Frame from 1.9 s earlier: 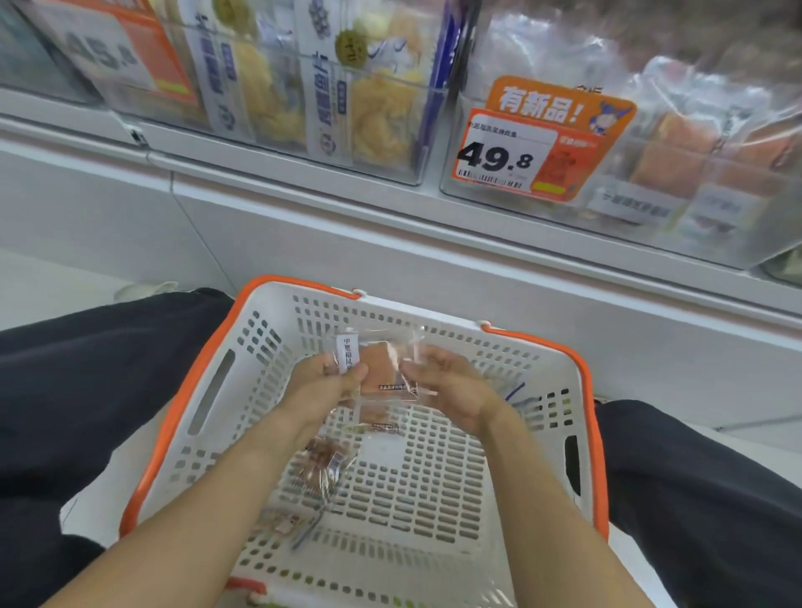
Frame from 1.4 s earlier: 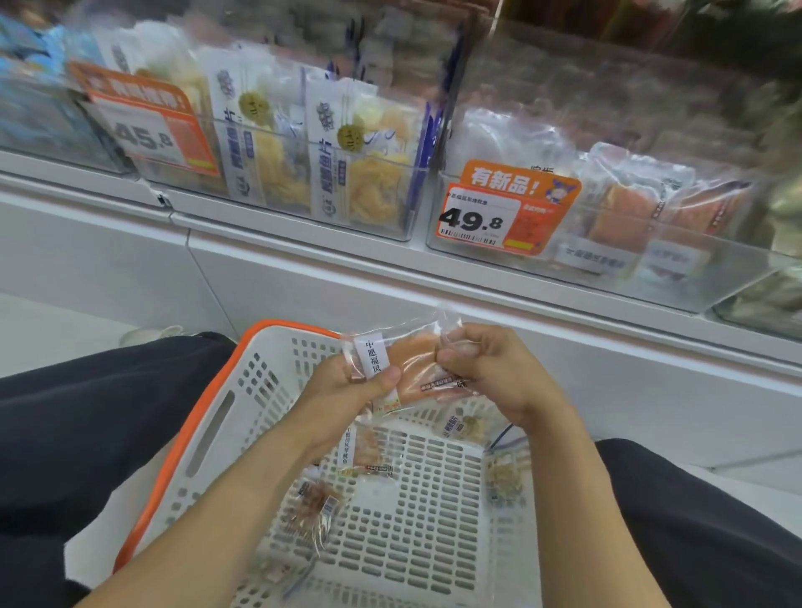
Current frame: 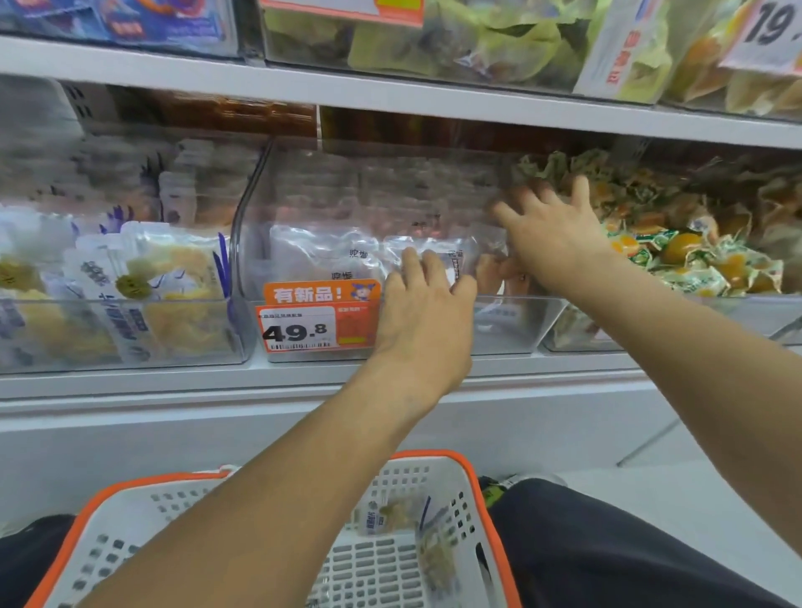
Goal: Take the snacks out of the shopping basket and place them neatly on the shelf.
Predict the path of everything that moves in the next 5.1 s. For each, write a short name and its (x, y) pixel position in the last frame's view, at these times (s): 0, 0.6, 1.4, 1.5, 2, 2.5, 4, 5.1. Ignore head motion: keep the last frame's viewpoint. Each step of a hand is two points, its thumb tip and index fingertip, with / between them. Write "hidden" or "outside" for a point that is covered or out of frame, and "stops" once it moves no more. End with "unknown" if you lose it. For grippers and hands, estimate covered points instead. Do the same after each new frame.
white and blue packet of fish slices: (437, 560) (437, 560) outside outside (307, 567) (251, 497) (166, 290) (173, 306)
left hand: (449, 320)/(457, 269) (398, 476)/(411, 481) outside (313, 583)/outside (292, 557)/(288, 563) (230, 486)/(236, 470) (64, 323)/(107, 206) (154, 463)/(154, 485)
right hand: (497, 264)/(499, 210) (406, 415)/(407, 409) outside outside (323, 543)/(317, 558) (286, 482)/(290, 468) (179, 287)/(181, 238) (195, 441)/(192, 436)

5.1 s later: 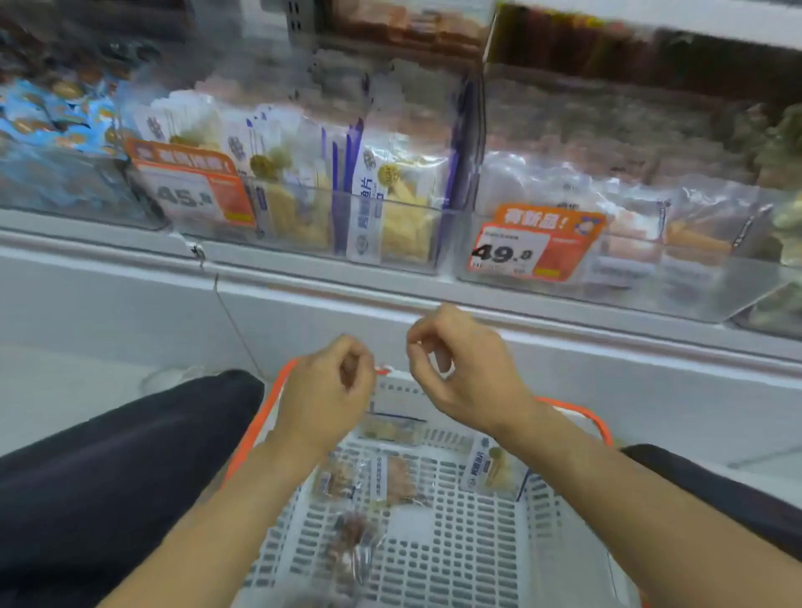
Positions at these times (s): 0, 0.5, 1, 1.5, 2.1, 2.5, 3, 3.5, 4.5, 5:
white and blue packet of fish slices: (496, 469) (497, 474) (424, 483) (429, 406) (412, 130) (394, 211) (391, 224) stops
clear packet of orange squid snack: (351, 545) (351, 545) (351, 545) (351, 545) (351, 545) (351, 545) (351, 545) (362, 563) (414, 423) (400, 417)
left hand: (368, 354)/(367, 370) (370, 557)/(365, 507) (393, 479)/(376, 477) (401, 394)/(401, 387) (353, 254)/(326, 192) (337, 272)/(326, 183) (382, 460)/(376, 451) (347, 576)/(339, 583) (387, 414)/(372, 413) (386, 412)/(400, 409)
right hand: (417, 342)/(415, 337) (486, 480)/(524, 457) (442, 492)/(437, 487) (444, 409)/(440, 401) (447, 157)/(452, 115) (414, 180)/(414, 145) (406, 387)/(408, 377) (356, 580)/(388, 545) (446, 440)/(447, 418) (433, 409)/(442, 380)

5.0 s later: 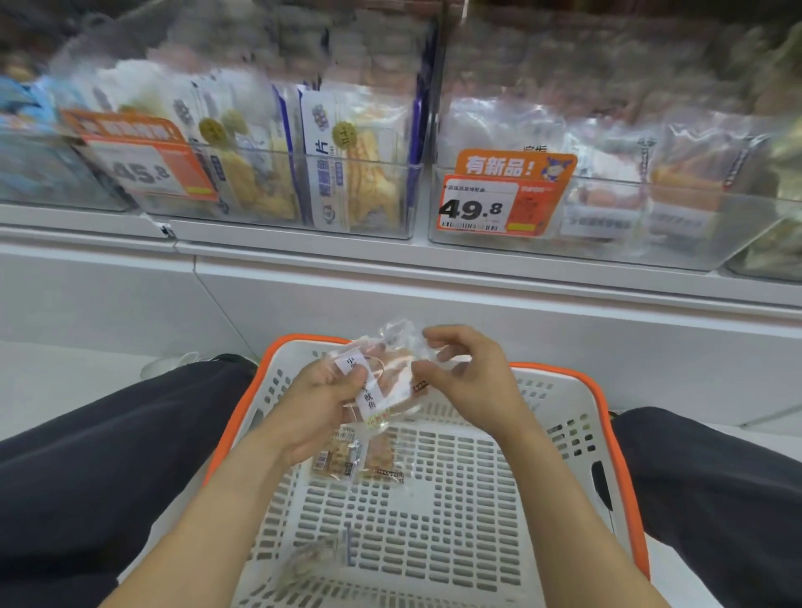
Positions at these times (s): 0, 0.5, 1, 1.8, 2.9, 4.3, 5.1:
clear packet of orange squid snack: (382, 374) (443, 376) outside (697, 177) (685, 187) stops
white and blue packet of fish slices: (313, 558) (313, 558) hidden hidden (355, 565) (386, 396) (357, 160)
left hand: (365, 369)/(381, 365) (405, 356)/(425, 355) (603, 152)/(604, 140) (582, 182)/(567, 191) (373, 540)/(339, 576) (377, 390)/(375, 385) (296, 196)/(248, 80)
right hand: (412, 363)/(421, 334) (445, 381)/(450, 354) outside (694, 174)/(749, 91) (339, 584)/(365, 524) (402, 396)/(414, 376) (376, 125)/(367, 116)

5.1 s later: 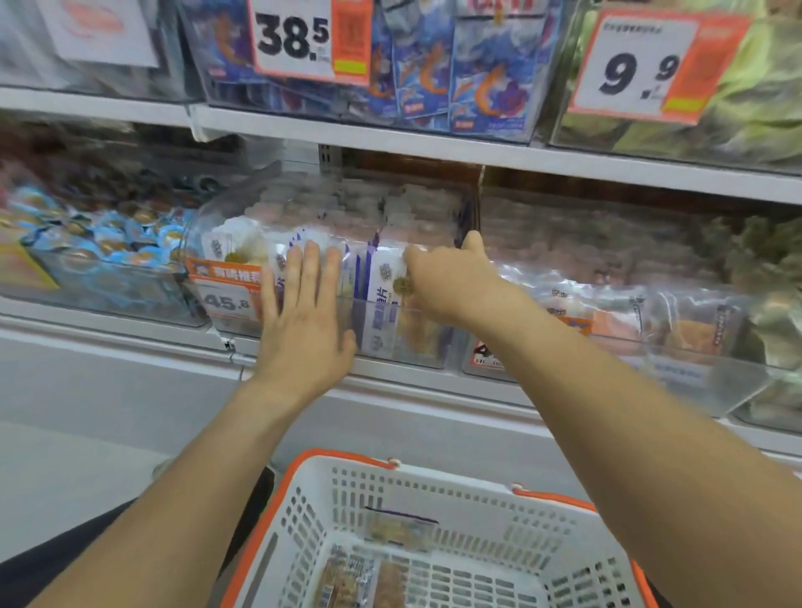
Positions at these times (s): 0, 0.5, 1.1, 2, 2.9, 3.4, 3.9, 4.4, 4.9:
clear packet of orange squid snack: (342, 583) (342, 583) (378, 595) (413, 552) (751, 295) (686, 341) stops
clear packet of orange squid snack: (390, 585) (390, 585) (390, 585) (390, 585) hidden hidden hidden outside outside
left hand: (350, 329)/(329, 246) (329, 405)/(330, 390) outside/(362, 594) (404, 545)/(409, 548) (639, 371)/(646, 300) (593, 395)/(597, 333) (466, 545)/(464, 543) outside/(389, 599) outside
right hand: (424, 281)/(418, 274) (402, 409)/(393, 398) outside/(392, 606) (431, 563)/(442, 526) (782, 309)/(798, 291) (702, 338)/(722, 296) (522, 520)/(512, 504) outside outside

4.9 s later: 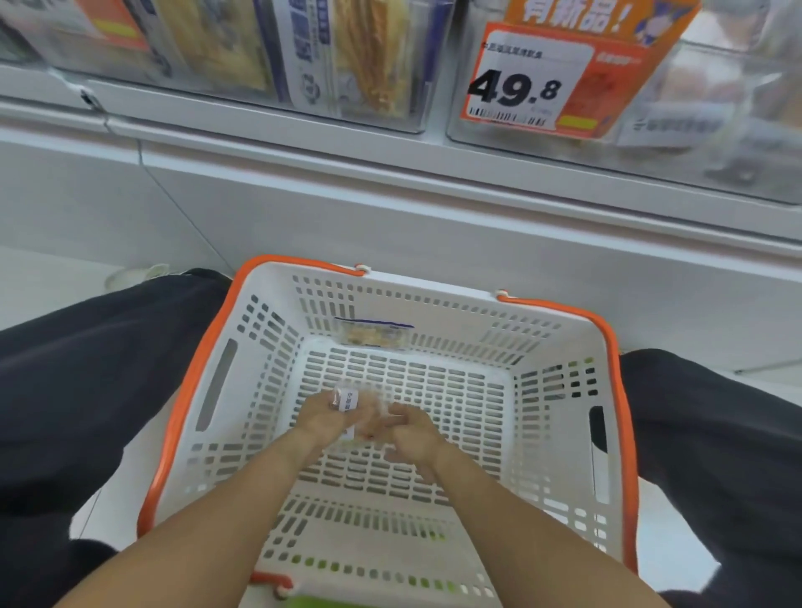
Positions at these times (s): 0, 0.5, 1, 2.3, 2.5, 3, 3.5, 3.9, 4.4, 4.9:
clear packet of orange squid snack: (363, 410) (392, 338) (698, 176) outside stops
white and blue packet of fish slices: (372, 333) (372, 333) (372, 333) (372, 333) (372, 333) (367, 332) (365, 360) (386, 347) (376, 128) outside
left hand: (372, 406)/(366, 409) (360, 311)/(374, 319) (468, 225)/(485, 209) (549, 253)/(556, 250) (368, 334)/(371, 331) (335, 319)/(347, 321) (353, 359)/(350, 386) (366, 367)/(377, 346) (335, 194)/(324, 162) (247, 10)/outside
right hand: (373, 430)/(392, 408) (412, 352)/(409, 327) (730, 200)/(763, 135) (702, 159)/(701, 151) (464, 335)/(446, 328) (390, 328)/(403, 333) (369, 373)/(378, 367) (393, 377)/(391, 345) (397, 145)/(409, 127) outside

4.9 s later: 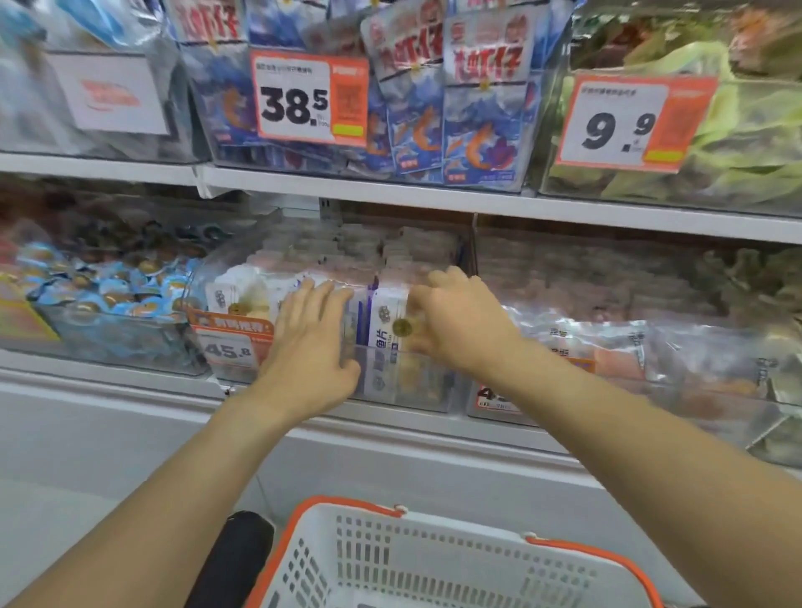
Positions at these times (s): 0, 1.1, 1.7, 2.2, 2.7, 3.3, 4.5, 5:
left hand: (351, 360)/(349, 289) (373, 274)/(357, 275) (376, 264)/(375, 267) (381, 254)/(374, 237) (350, 248)/(341, 237) (315, 252)/(306, 255) (570, 293)/(543, 267) (560, 278)/(544, 250)
right hand: (411, 338)/(416, 307) (378, 347)/(387, 272) (372, 291)/(393, 294) (387, 262)/(392, 257) (368, 264)/(396, 254) (354, 277)/(387, 264) (588, 342)/(598, 291) (572, 289)/(587, 260)

